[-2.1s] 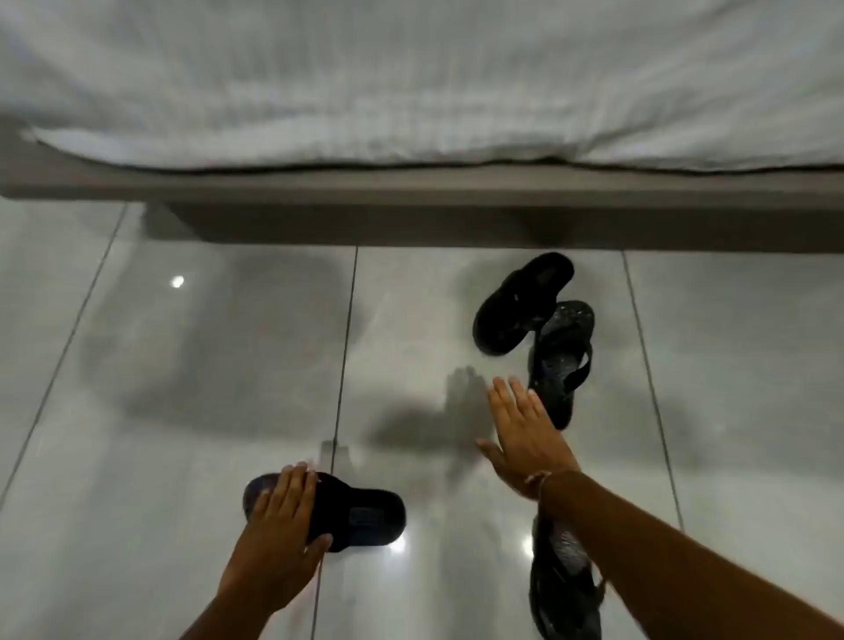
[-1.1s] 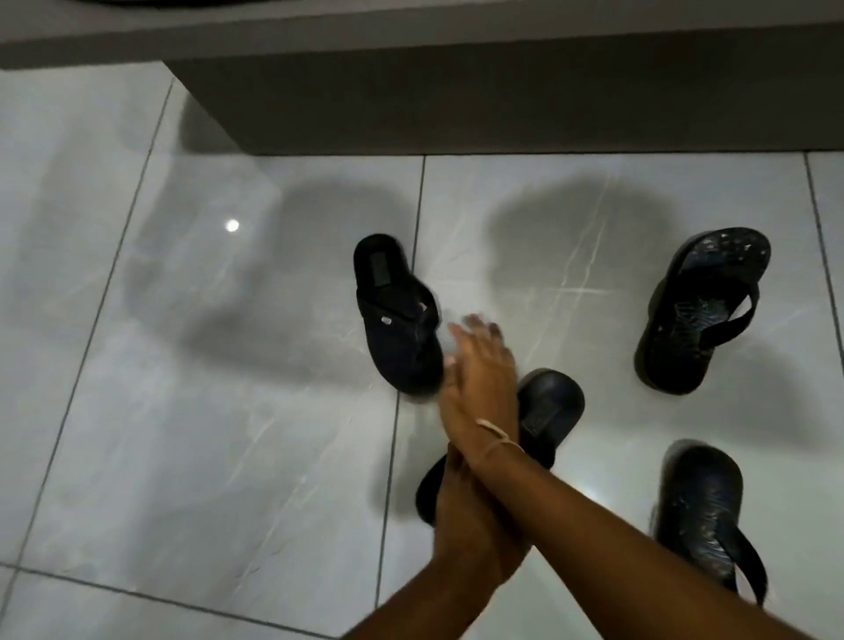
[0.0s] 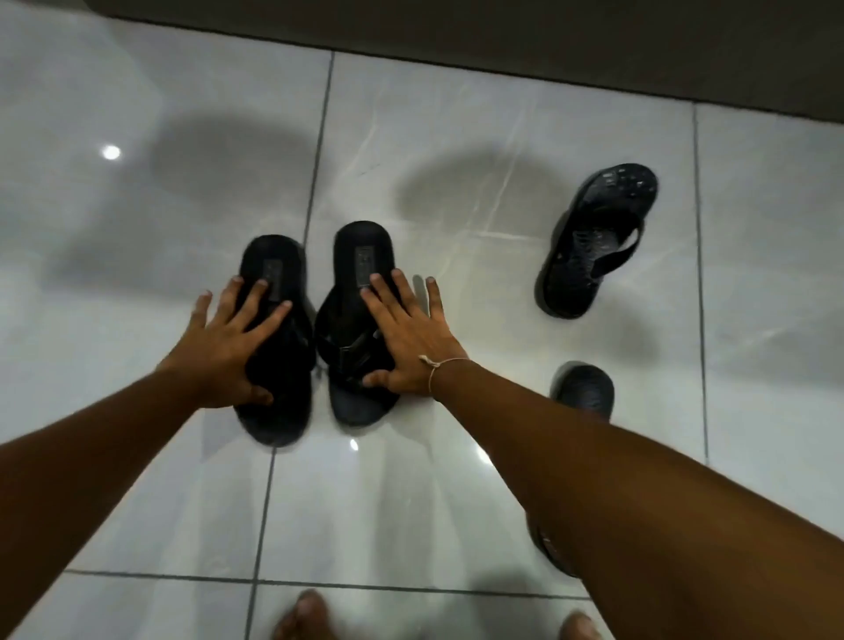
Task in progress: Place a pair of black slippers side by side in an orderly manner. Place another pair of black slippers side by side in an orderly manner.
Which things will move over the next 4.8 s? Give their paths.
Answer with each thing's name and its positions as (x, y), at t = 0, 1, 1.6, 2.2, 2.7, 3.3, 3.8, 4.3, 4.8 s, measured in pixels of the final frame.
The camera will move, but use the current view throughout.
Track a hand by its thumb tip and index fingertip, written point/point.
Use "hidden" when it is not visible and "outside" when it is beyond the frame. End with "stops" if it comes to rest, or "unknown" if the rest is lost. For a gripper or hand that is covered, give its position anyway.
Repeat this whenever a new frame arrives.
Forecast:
dark navy-black slipper with heel label: (359, 325) (431, 307) stops
dark navy-black slipper with heel label: (276, 340) (360, 334) stops
black flip-flop with worn patterned sole: (596, 240) (669, 273) (650, 374) (671, 360) (648, 361) (701, 366) (671, 309) (643, 414) (657, 426)
black flip-flop with worn patterned sole: (576, 429) (548, 416) (566, 350) (559, 326) (595, 343) (641, 309) (609, 380) (567, 271) (687, 260)
left hand: (266, 404)/(280, 300) (547, 414)/(570, 348) (579, 348)/(554, 291) (540, 366)/(594, 325) (574, 390)/(581, 327) (626, 406)/(633, 363) (562, 384)/(559, 358) (550, 271)/(562, 232) (666, 331)/(678, 282)
right hand: (370, 378)/(370, 290) (644, 329)/(657, 275) (639, 400)/(658, 358) (655, 395)/(689, 345) (630, 397)/(664, 352) (691, 354)/(681, 307) (683, 355)/(696, 321) (618, 465)/(651, 434) (676, 424)/(699, 403)

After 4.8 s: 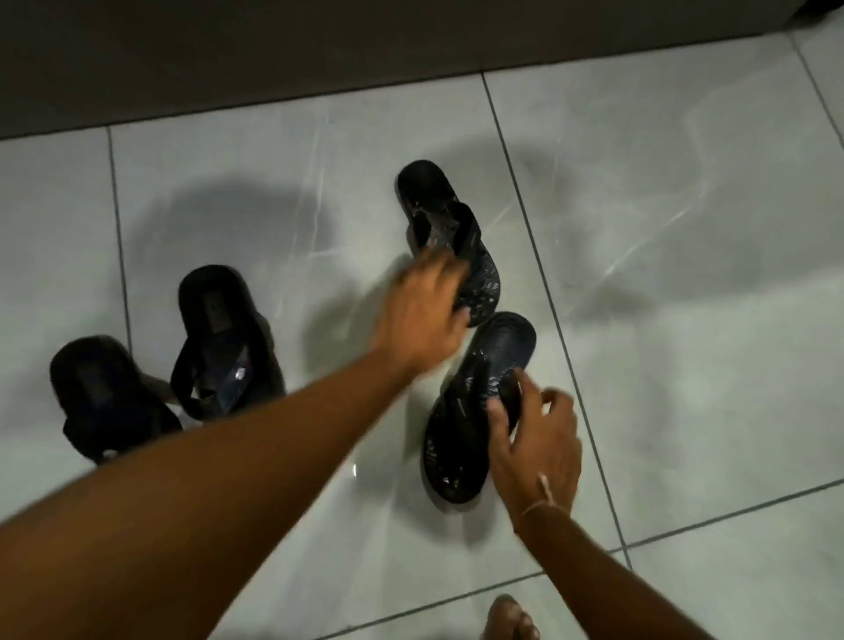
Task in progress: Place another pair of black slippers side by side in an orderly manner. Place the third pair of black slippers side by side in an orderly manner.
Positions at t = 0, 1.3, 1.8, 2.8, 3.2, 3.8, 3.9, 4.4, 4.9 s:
dark navy-black slipper with heel label: (229, 359) (229, 359) (229, 359) (229, 359) (229, 359) (70, 470) (40, 504) (8, 538) (38, 506)
dark navy-black slipper with heel label: (116, 413) (116, 413) (116, 413) (116, 413) (116, 413) outside outside outside outside
black flip-flop with worn patterned sole: (477, 406) (446, 373) (470, 368) (600, 353) (609, 356) stops
black flip-flop with worn patterned sole: (450, 243) (525, 369) (537, 364) (655, 334) (666, 338) stops
left hand: (467, 312)/(467, 261) (464, 404)/(452, 349) (468, 427)/(463, 344) (630, 407)/(608, 334) (417, 423)/(382, 356) (115, 528)/(86, 435) (78, 557)/(64, 456) outside outside
right hand: (495, 398)/(520, 369) (532, 434)/(520, 372) (544, 426)/(537, 354) (679, 397)/(665, 328) (524, 433)/(531, 359) (231, 465)/(194, 389) (205, 500)/(174, 421) (122, 564)/(98, 481) (106, 557)/(78, 477)

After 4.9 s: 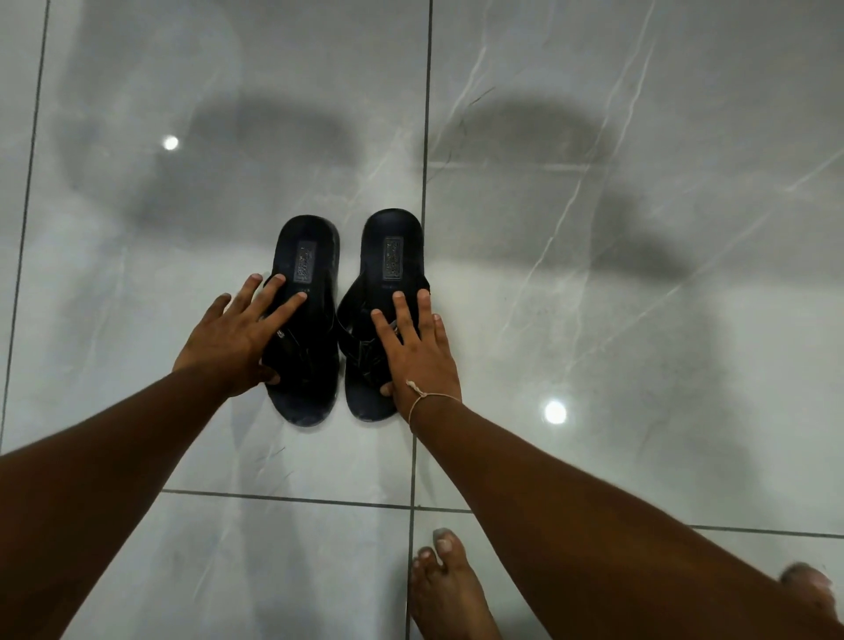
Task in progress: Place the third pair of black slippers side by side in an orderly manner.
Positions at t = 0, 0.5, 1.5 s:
left hand: (276, 382)/(297, 288) (377, 367)/(377, 284) outside
right hand: (384, 383)/(379, 305) (460, 396)/(468, 317) outside

